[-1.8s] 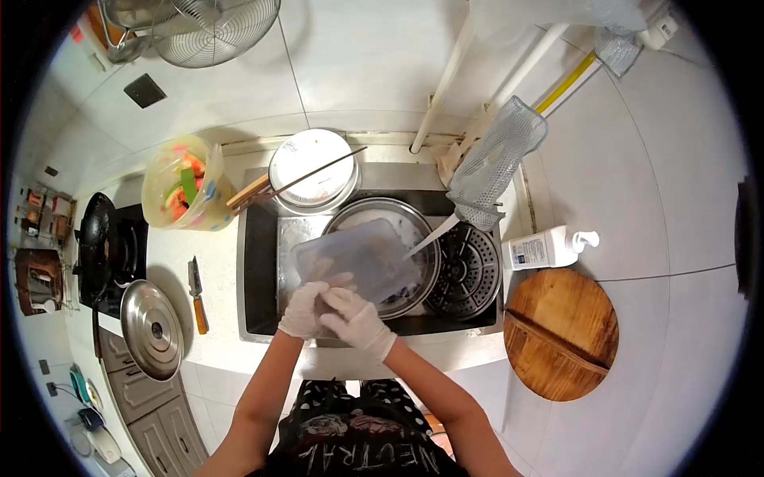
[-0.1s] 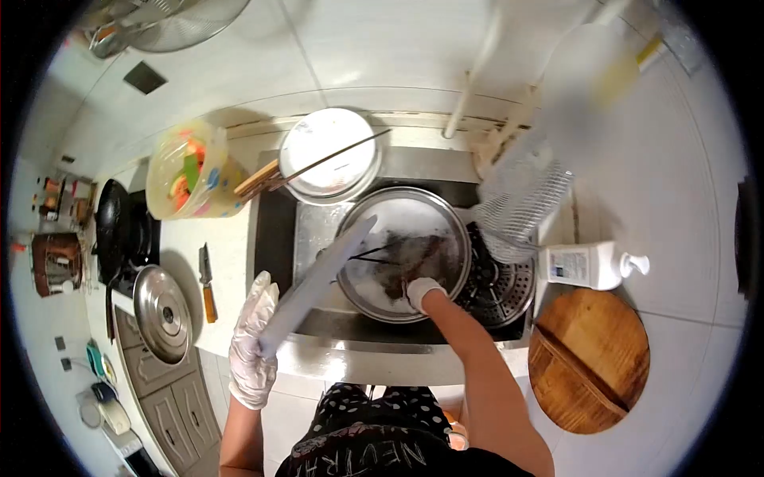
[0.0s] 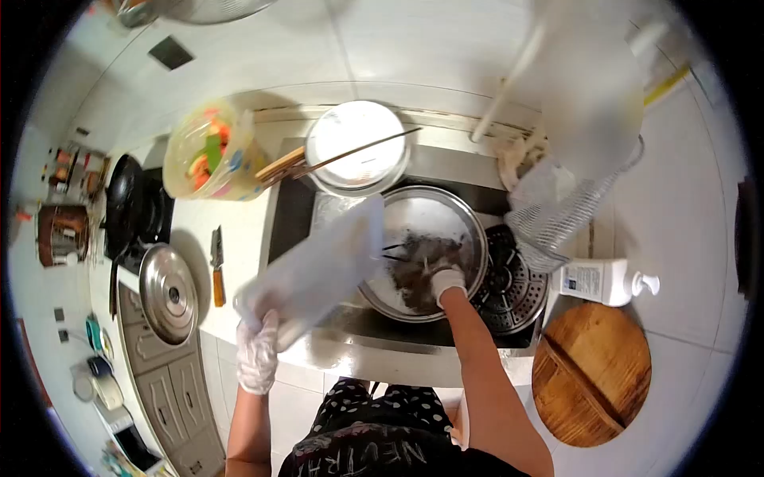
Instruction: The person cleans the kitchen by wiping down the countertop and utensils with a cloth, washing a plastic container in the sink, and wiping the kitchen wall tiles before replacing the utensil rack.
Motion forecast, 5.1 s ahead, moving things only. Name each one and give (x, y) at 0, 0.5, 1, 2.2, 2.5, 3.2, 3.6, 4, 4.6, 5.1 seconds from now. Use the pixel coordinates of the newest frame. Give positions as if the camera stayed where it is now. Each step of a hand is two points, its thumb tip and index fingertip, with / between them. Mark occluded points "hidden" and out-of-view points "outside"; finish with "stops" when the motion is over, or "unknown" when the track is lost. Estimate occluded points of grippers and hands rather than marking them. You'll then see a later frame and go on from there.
translucent rectangular plastic lid: (315, 272) (316, 282) (262, 287) (296, 313) (296, 325) (169, 261) (228, 279) (286, 283) (363, 301) (392, 294)
white dishcloth: (439, 265) (426, 272) (423, 264) (436, 256) (445, 263) (267, 252) (362, 358) (441, 359) (530, 318) hidden
left hand: (277, 316)/(275, 300) (281, 314)/(280, 274) (224, 325)/(232, 292) (275, 357)/(262, 324) (280, 364)/(271, 332) (144, 317)/(139, 292) (185, 317)/(186, 285) (225, 322)/(228, 289) (306, 352)/(310, 300) (328, 337)/(349, 290)
right hand: (446, 290)/(447, 292) (435, 290)/(437, 272) (430, 285)/(435, 263) (438, 246)/(434, 245) (451, 248)/(442, 258) (259, 266)/(264, 257) (354, 377)/(350, 354) (428, 375)/(440, 352) (520, 319)/(534, 306) (551, 224)/(555, 198)

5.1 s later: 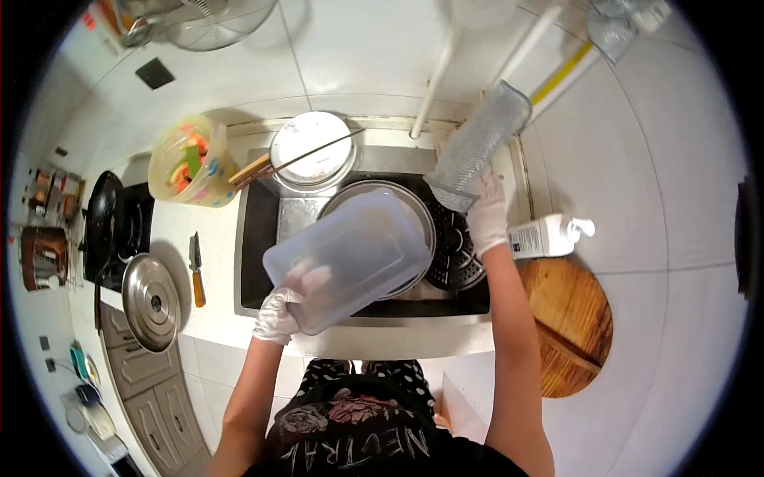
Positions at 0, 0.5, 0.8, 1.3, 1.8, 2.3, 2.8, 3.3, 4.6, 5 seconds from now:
translucent rectangular plastic lid: (349, 259) (372, 250) (359, 236) (394, 237) (359, 230) (354, 251) (392, 225) (394, 241) (268, 265) (254, 280)
left hand: (299, 299)/(313, 261) (337, 282)/(350, 250) (328, 269)/(338, 238) (356, 252)/(357, 247) (342, 229)/(357, 225) (315, 238)/(325, 246) (385, 208)/(386, 213) (368, 217)/(371, 224) (226, 277)/(240, 275) (216, 296)/(230, 304)
right hand: (481, 191)/(479, 168) (412, 223)/(407, 212) (382, 268)/(375, 265) (448, 235)/(447, 228) (349, 284)/(358, 247) (395, 223)/(395, 217) (408, 224)/(402, 207) (391, 222)/(387, 204) (398, 262)/(403, 252) (379, 245)/(377, 240)

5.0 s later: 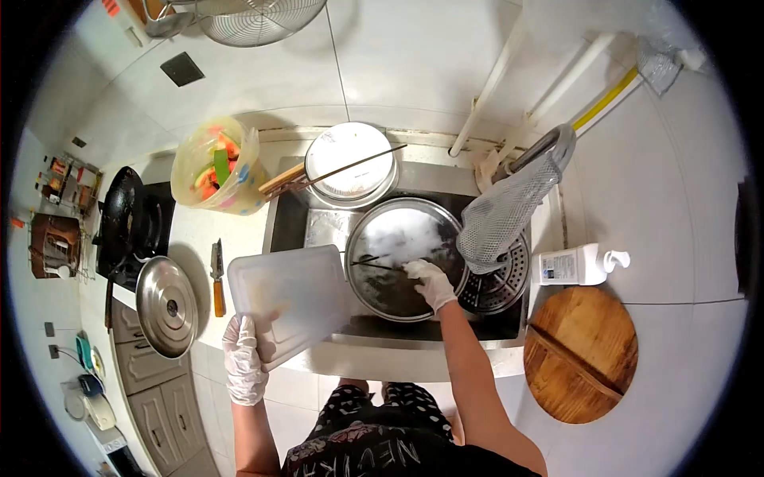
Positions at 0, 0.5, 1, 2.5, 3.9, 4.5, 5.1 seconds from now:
translucent rectangular plastic lid: (290, 303) (280, 316) (234, 308) (236, 314) (241, 306) (255, 314) (267, 322)
white dishcloth: (415, 270) (428, 279) (424, 258) (518, 258) (374, 315) (327, 260) (345, 277)
swivel faucet draped with gray mesh: (513, 200) (513, 200) (513, 200) (527, 191) (537, 170) stops
left hand: (247, 317)/(263, 327) (233, 321)/(248, 319) (197, 313)/(207, 310) (197, 317)/(209, 311) (190, 311)/(199, 307) (194, 310)/(223, 311) (214, 319)/(226, 320)
right hand: (414, 265)/(411, 259) (427, 281)/(425, 279) (420, 247)/(421, 235) (521, 228)/(522, 240) (394, 283)/(379, 268) (308, 271)/(306, 249) (305, 286)/(310, 243)

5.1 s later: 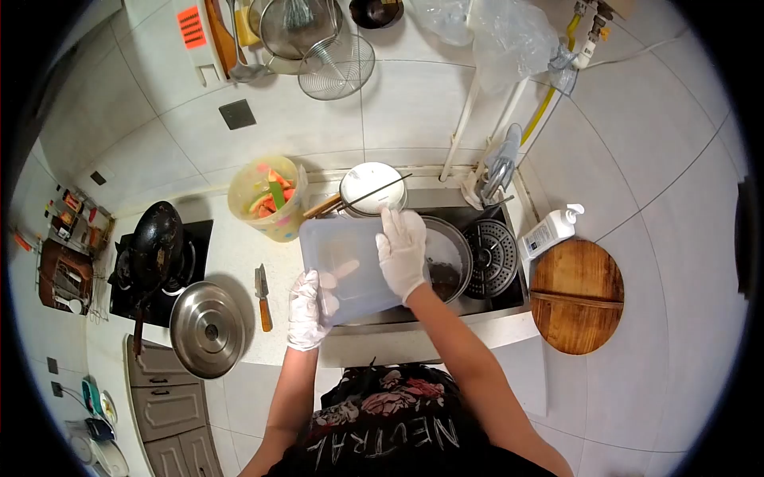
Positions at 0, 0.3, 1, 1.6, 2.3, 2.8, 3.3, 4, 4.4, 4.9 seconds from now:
translucent rectangular plastic lid: (356, 267) (344, 251) (380, 224) (390, 242) (367, 267) (356, 239) (366, 229) (413, 233) (396, 240) (379, 250)
white dishcloth: (407, 227) (401, 218) (372, 234) (432, 260) (398, 197) (358, 280) (378, 215) (377, 283) (410, 198) (398, 187)
left hand: (311, 273)/(320, 274) (301, 267)/(312, 267) (315, 255)/(329, 248) (345, 262)/(352, 251) (322, 308)/(336, 257) (319, 302)/(321, 253) (309, 265)/(324, 241) (382, 275)/(385, 243) (381, 280)/(375, 250) (371, 295)/(362, 247)
right hand: (380, 240)/(384, 208) (361, 267)/(359, 234) (359, 275)/(360, 241) (419, 262)/(421, 253) (403, 213)/(401, 204) (359, 305)/(346, 303) (368, 242)/(366, 230) (359, 305)/(348, 299) (412, 224)/(404, 204) (384, 214)/(377, 205)

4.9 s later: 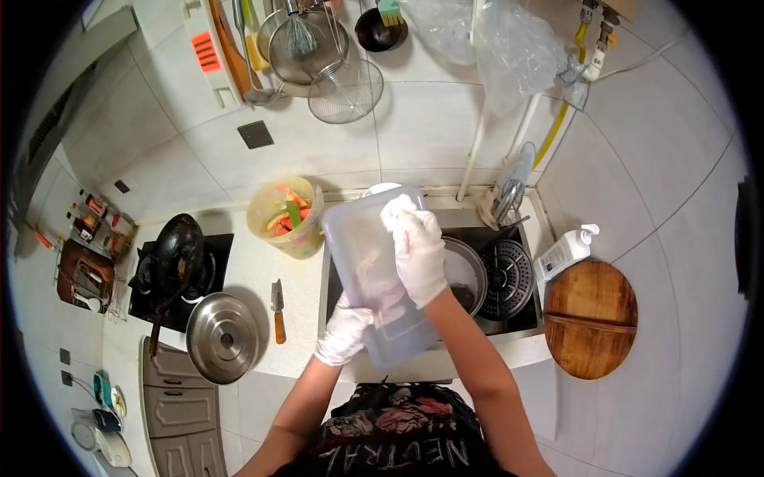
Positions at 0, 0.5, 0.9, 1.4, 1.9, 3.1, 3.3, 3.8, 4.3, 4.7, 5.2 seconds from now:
translucent rectangular plastic lid: (382, 274) (376, 267) (356, 268) (362, 264) (351, 248) (346, 286) (346, 289) (348, 288) (336, 277) (322, 267) (326, 264)
white dishcloth: (399, 213) (363, 223) (389, 232) (420, 238) (400, 265) (358, 223) (350, 228) (345, 234) (371, 230) (348, 217) (362, 219)
left hand: (371, 317)/(366, 270) (368, 320)/(355, 275) (364, 315)/(347, 267) (361, 307)/(342, 256) (373, 294)/(339, 246) (309, 282)/(308, 271) (304, 281)/(307, 269) (308, 274)/(312, 266) (277, 275)/(295, 265) (261, 263)/(282, 250) (256, 275)/(279, 259)
right hand: (385, 240)/(379, 231) (360, 239)/(350, 230) (379, 245)/(374, 233) (414, 215)/(412, 199) (383, 285)/(385, 279) (361, 239)/(351, 230) (355, 246)/(342, 243) (349, 253)/(333, 249) (371, 231)/(364, 219) (349, 245)/(343, 221) (370, 253)/(359, 241)

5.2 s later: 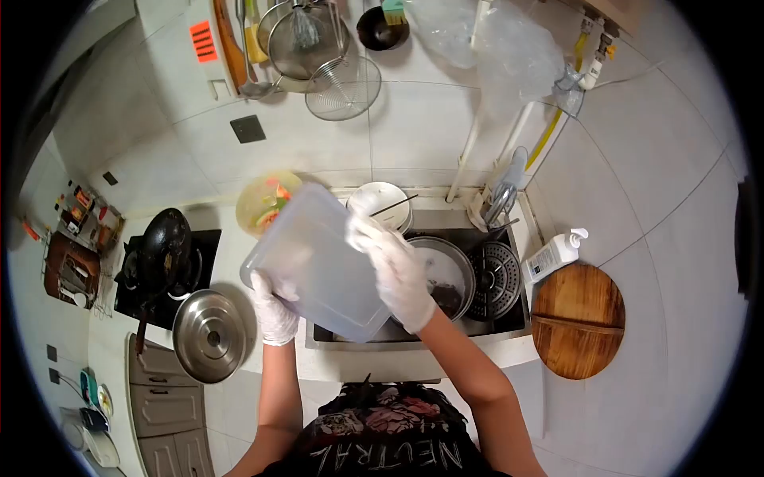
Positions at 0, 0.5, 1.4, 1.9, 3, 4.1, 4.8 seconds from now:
translucent rectangular plastic lid: (320, 262) (318, 263) (368, 257) (362, 293) (329, 261) (269, 347) (183, 462)
white dishcloth: (361, 217) (343, 181) (433, 211) (376, 244) (389, 285) hidden outside
left hand: (249, 272)/(272, 256) (264, 283)/(272, 254) (276, 270)/(269, 248) (372, 276)/(362, 271) (288, 248)/(301, 248) (216, 366)/(232, 356) outside/(179, 460)
right hand: (368, 252)/(357, 240) (346, 213)/(341, 193) (441, 227)/(431, 220) (390, 253)/(378, 247) (382, 295)/(381, 273) (482, 331)/(488, 323) outside

